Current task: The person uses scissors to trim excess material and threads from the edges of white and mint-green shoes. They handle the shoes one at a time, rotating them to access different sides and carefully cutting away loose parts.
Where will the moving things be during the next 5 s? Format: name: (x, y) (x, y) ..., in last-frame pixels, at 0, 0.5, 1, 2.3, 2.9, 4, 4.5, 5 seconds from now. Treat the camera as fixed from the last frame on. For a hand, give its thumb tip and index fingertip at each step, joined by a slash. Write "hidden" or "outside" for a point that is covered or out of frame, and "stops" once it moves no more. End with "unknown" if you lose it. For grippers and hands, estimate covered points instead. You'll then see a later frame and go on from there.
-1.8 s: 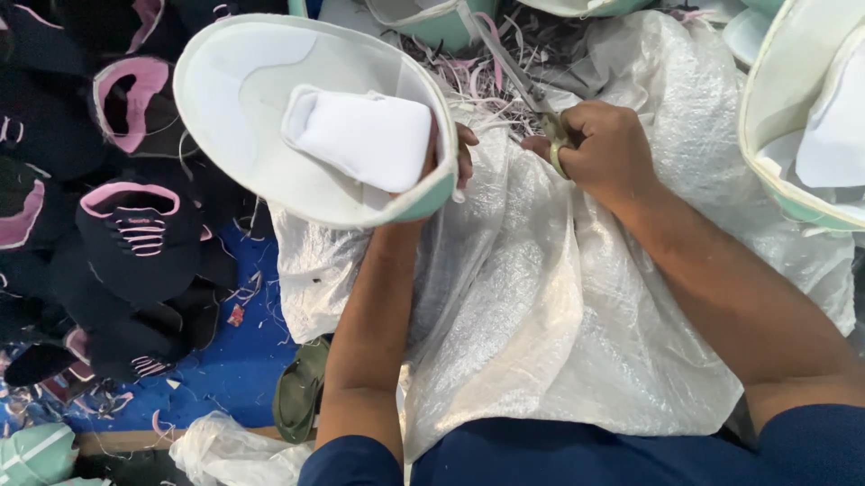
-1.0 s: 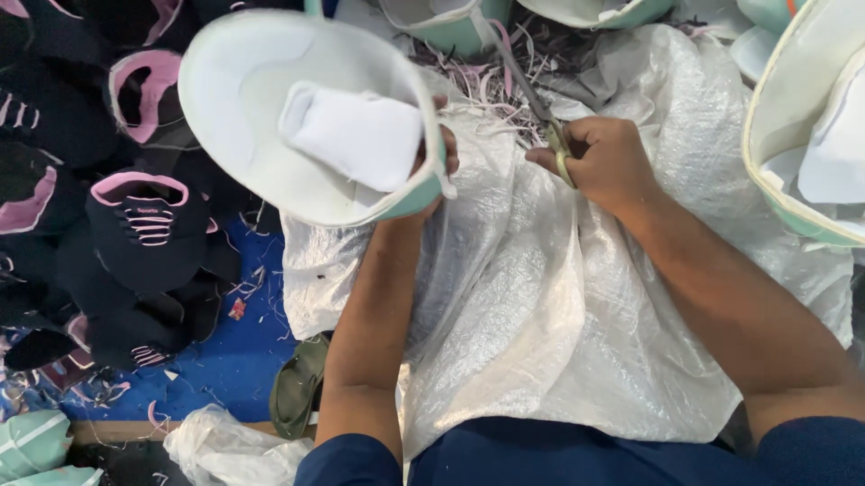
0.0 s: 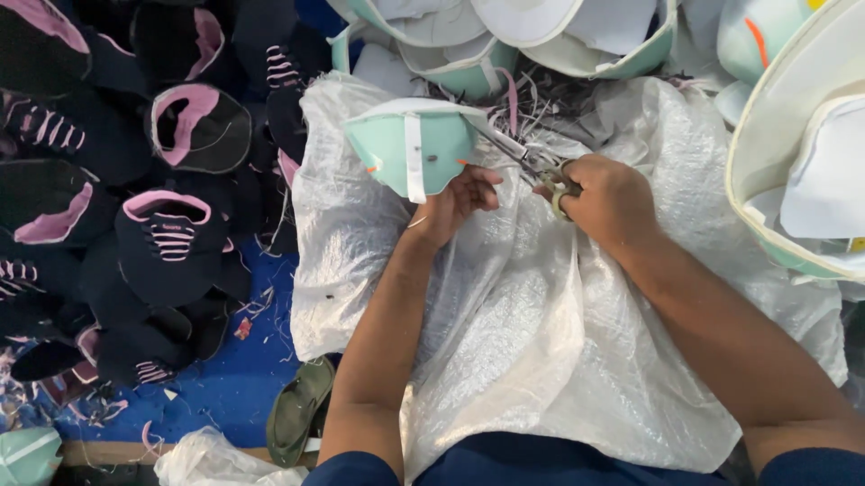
scissors with brass-colored handles: (537, 165) (541, 165) (544, 160) (557, 155) (550, 166) (588, 129) (557, 89) (546, 135)
white and mint-green shoe upper: (409, 146) (409, 143) (414, 141) (416, 128) (425, 122) (205, 268) hidden hidden
white and mint-green shoe upper: (806, 155) (806, 155) (806, 155) (806, 155) (806, 155) (806, 155) (806, 155) (702, 150)
left hand: (458, 159)/(496, 182) (448, 158)/(488, 181) (457, 165)/(497, 178) (455, 164)/(453, 138) (455, 155)/(439, 130) (409, 43)/(358, 6) (663, 149)/(694, 91) (654, 210)/(660, 191)
right hand: (543, 191)/(565, 184) (547, 192)/(571, 183) (544, 190)/(567, 177) (547, 186)/(587, 190) (529, 221)/(550, 169) (560, 164)/(585, 174) (552, 172)/(576, 183) (545, 175)/(569, 172)

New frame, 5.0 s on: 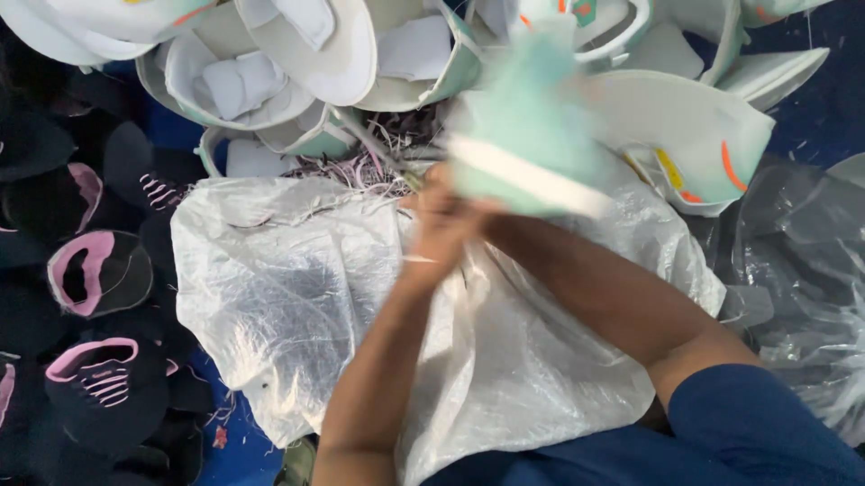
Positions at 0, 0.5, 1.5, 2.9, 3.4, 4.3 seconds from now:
scissors with brass-colored handles: (395, 169) (418, 254) (399, 210) (394, 201) (439, 140) (469, 100)
white and mint-green shoe upper: (527, 128) (280, 165) (304, 136) (257, 216) (356, 173) (413, 153)
left hand: (490, 204)/(485, 187) (229, 202)/(239, 175) (319, 192)/(312, 182) (245, 270)/(222, 254) (321, 219)/(319, 199) (367, 201)/(363, 185)
right hand: (408, 202)/(432, 190) (438, 272)/(443, 251) (412, 222)/(413, 251) (412, 209)/(408, 245) (424, 193)/(429, 192) (450, 134)/(460, 137)

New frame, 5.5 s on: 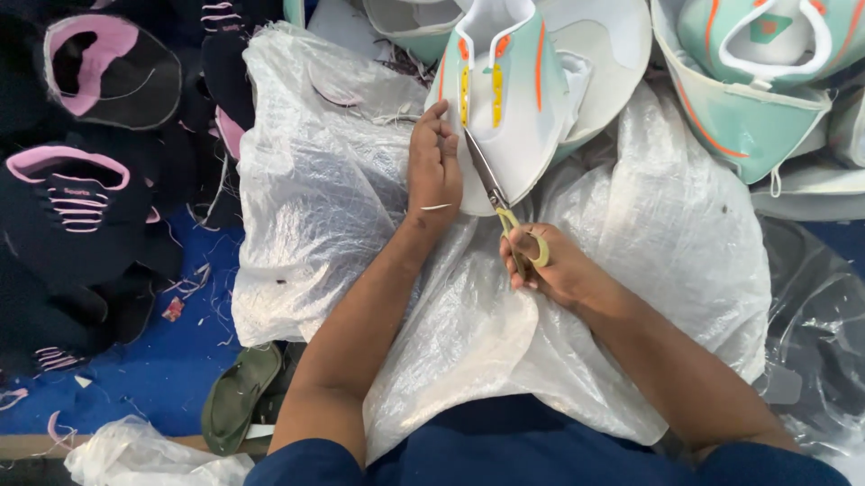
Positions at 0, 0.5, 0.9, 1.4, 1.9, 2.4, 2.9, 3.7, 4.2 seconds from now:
scissors with brass-colored handles: (499, 203) (497, 198) (521, 189) (527, 174) (489, 193) (487, 197) (490, 187) (479, 204) (484, 203)
white and mint-green shoe upper: (495, 101) (494, 95) (499, 100) (403, 72) (408, 94) (463, 112) (410, 104) (399, 108) (409, 109)
left hand: (451, 136)/(451, 135) (443, 133)/(440, 116) (480, 156)/(434, 100) (380, 127)/(380, 116) (406, 176)/(414, 146) (411, 139)/(432, 144) (416, 152)/(424, 131) (421, 147)/(421, 127) (435, 156)/(434, 144)
right hand: (518, 230)/(508, 255) (531, 224)/(503, 253) (514, 232)/(506, 240) (516, 215)/(510, 228) (487, 241)/(488, 242) (490, 236)/(507, 242) (483, 234)/(500, 235) (487, 247)/(505, 242) (489, 244)/(505, 238)

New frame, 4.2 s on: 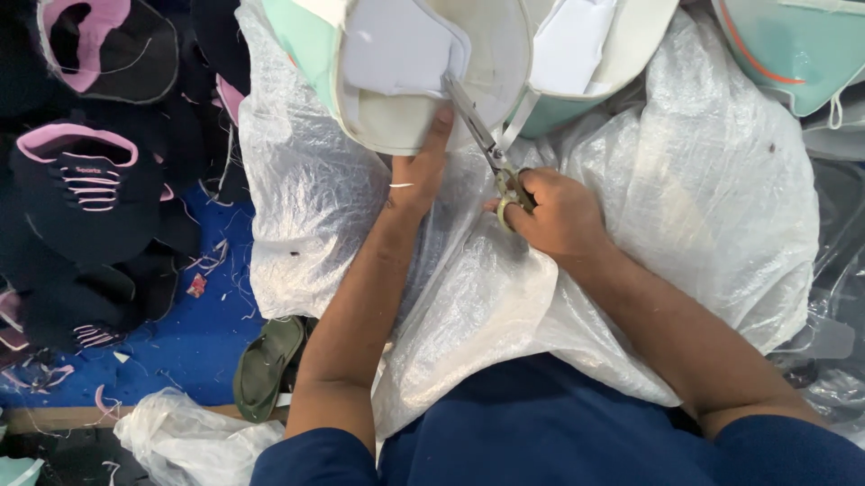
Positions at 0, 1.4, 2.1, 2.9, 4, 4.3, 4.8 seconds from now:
scissors with brass-colored handles: (497, 162) (503, 154) (507, 148) (508, 146) (580, 114) (567, 109) (541, 117)
white and mint-green shoe upper: (412, 61) (390, 70) (406, 76) (426, 69) (480, 103) (467, 105) (421, 87)
left hand: (443, 112)/(443, 99) (435, 115)/(420, 95) (448, 121)/(435, 100) (435, 114)/(434, 101) (431, 167)/(480, 132) (438, 153)/(471, 143) (440, 131)/(437, 104)
right hand: (504, 206)/(522, 199) (498, 206)/(523, 198) (508, 203)/(525, 196) (519, 198)/(530, 192) (537, 164)/(535, 151) (530, 175)/(534, 163) (524, 172)/(525, 166)

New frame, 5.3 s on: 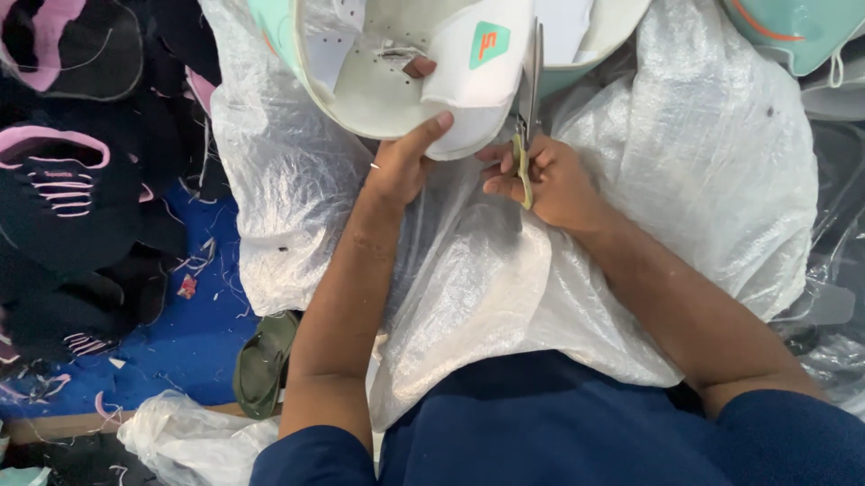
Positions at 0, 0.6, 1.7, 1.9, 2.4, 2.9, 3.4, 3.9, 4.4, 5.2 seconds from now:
scissors with brass-colored handles: (523, 130) (545, 111) (533, 200) (516, 194) (556, 107) (525, 139) (490, 153) (491, 140) (495, 144) (502, 127)
white and mint-green shoe upper: (399, 65) (410, 75) (425, 205) (413, 194) (459, 181) (341, 208) (401, 189) (403, 165) (382, 172) (416, 192)
left hand: (441, 117)/(426, 67) (416, 131)/(435, 69) (377, 98)/(436, 58) (376, 88)/(420, 45) (456, 131)/(450, 84) (417, 128)/(403, 81) (387, 182)/(373, 145) (379, 186)/(361, 149) (374, 183)/(354, 147) (373, 181)/(349, 146)
right hand: (495, 186)/(509, 170) (506, 167)/(520, 160) (488, 202)/(484, 207) (483, 201)/(482, 179) (511, 153)/(527, 147) (504, 187)/(513, 174) (504, 197)/(518, 179) (500, 173)/(518, 160) (494, 197)/(514, 174) (493, 173)/(526, 154)

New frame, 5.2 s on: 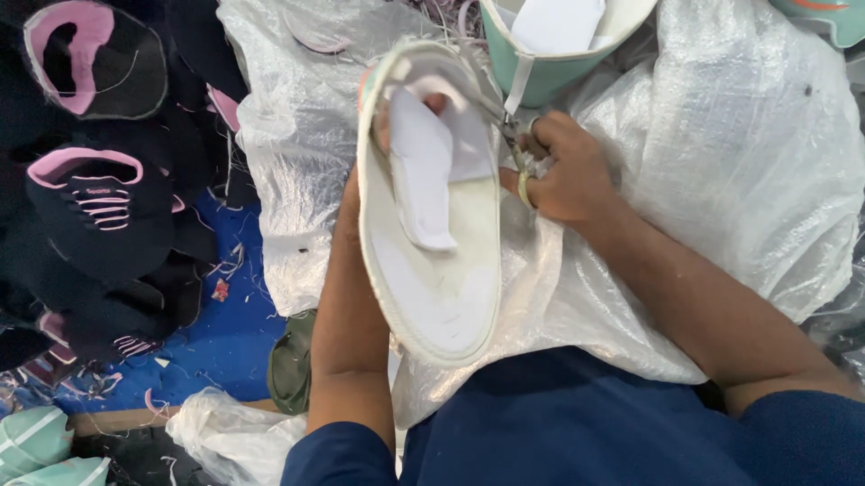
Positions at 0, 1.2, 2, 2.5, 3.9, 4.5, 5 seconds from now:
scissors with brass-colored handles: (510, 132) (509, 131) (512, 123) (531, 111) (579, 100) (592, 82) (608, 71)
white and mint-green shoe upper: (430, 200) (341, 98) (369, 97) (213, 97) hidden hidden hidden
white and mint-green shoe upper: (561, 38) (561, 38) (561, 38) (561, 38) (527, 31) (473, 72) (450, 65)
left hand: (387, 191)/(362, 158) (380, 191)/(349, 165) (381, 190)/(348, 166) (361, 73)/(296, 24) (485, 90)/(470, 76) (371, 79)/(389, 101) (310, 85)/(364, 48)
right hand: (503, 179)/(536, 158) (493, 182)/(535, 160) (500, 172)/(534, 163) (507, 163)/(521, 166) (564, 155)/(527, 133) (591, 105)/(546, 129) (565, 116)/(561, 113)

